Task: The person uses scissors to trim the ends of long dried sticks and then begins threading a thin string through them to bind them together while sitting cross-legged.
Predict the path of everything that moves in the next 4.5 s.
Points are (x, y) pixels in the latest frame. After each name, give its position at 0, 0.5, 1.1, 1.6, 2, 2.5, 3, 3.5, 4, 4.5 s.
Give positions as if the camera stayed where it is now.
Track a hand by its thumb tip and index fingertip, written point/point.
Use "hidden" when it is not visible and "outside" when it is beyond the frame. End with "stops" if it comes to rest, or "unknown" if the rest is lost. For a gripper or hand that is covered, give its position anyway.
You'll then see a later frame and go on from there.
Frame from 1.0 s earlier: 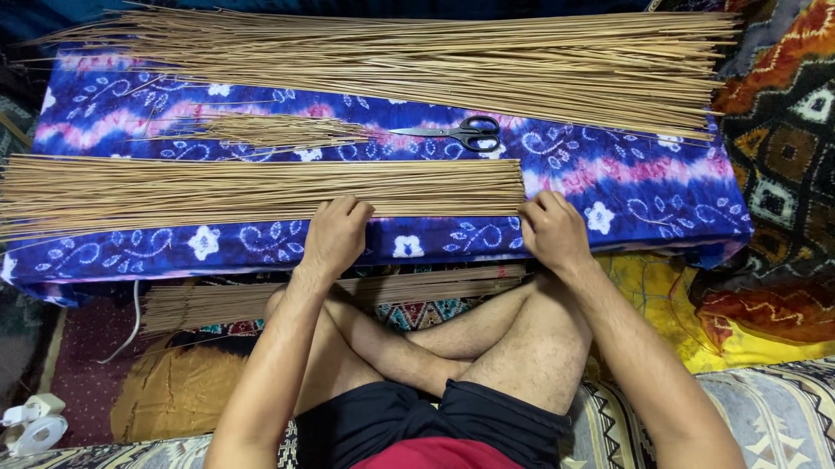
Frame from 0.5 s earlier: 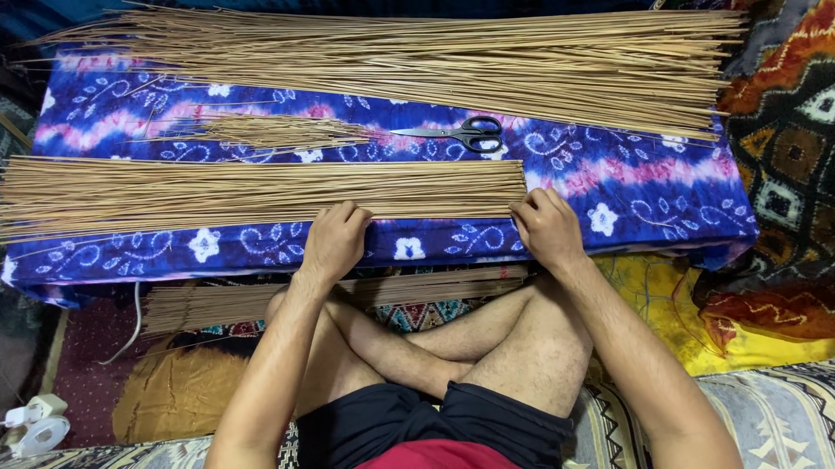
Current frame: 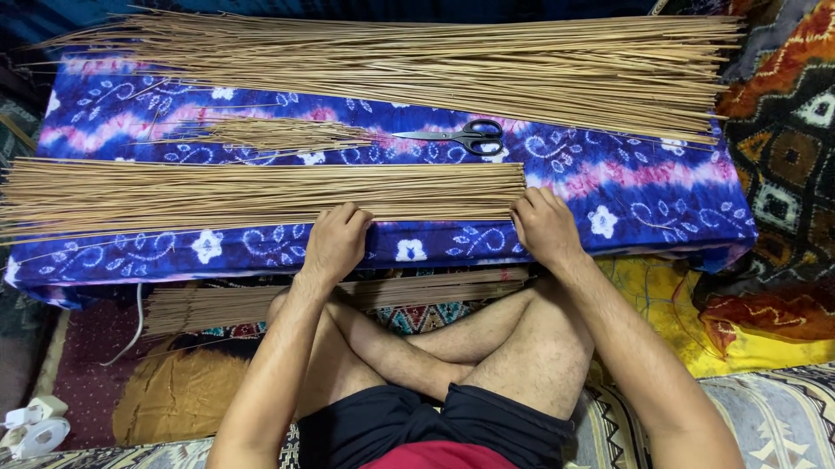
left hand: (368, 221)/(368, 222) (360, 217)/(362, 215) (377, 202)/(368, 201) (377, 201)/(368, 196) (378, 205)/(371, 201) (363, 197)/(361, 191) (378, 230)/(372, 225) (380, 230)/(373, 227) (380, 229)/(374, 220) (383, 213)/(376, 212)
right hand: (514, 211)/(517, 209) (506, 198)/(509, 199) (527, 204)/(526, 202) (531, 210)/(527, 197) (520, 200)/(519, 190) (511, 190)/(508, 183) (524, 226)/(524, 222) (522, 224)/(523, 222) (526, 220)/(527, 219) (543, 203)/(550, 191)

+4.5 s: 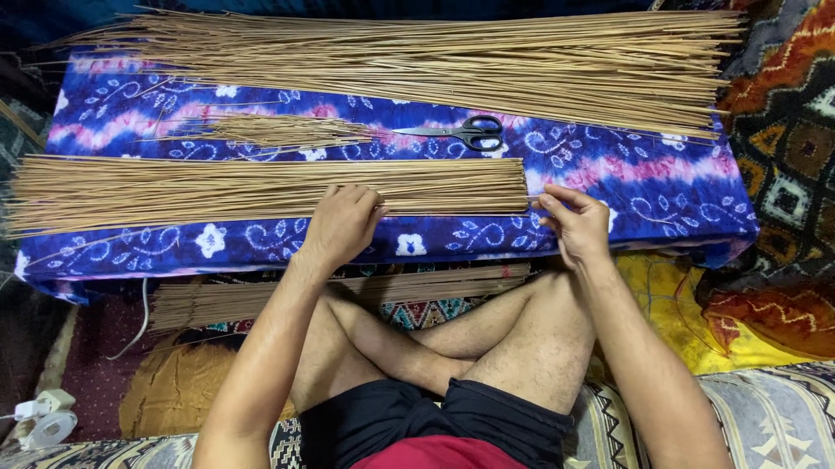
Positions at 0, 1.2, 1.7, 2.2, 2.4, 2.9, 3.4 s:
single long thin dried stick: (294, 205) (328, 229) (376, 223) (419, 221) (453, 219) (485, 241) (487, 242)
left hand: (382, 210)/(376, 208) (426, 232)/(422, 234) (381, 223)/(377, 223) (416, 221)/(420, 224) (385, 217)/(390, 218) (413, 225)/(415, 228) (397, 218)/(396, 218)
right hand: (542, 199)/(549, 187) (496, 221)/(494, 203) (506, 231)/(500, 228) (457, 232)/(450, 229) (498, 231)/(492, 229) (447, 236)/(442, 231) (455, 240)/(450, 232)

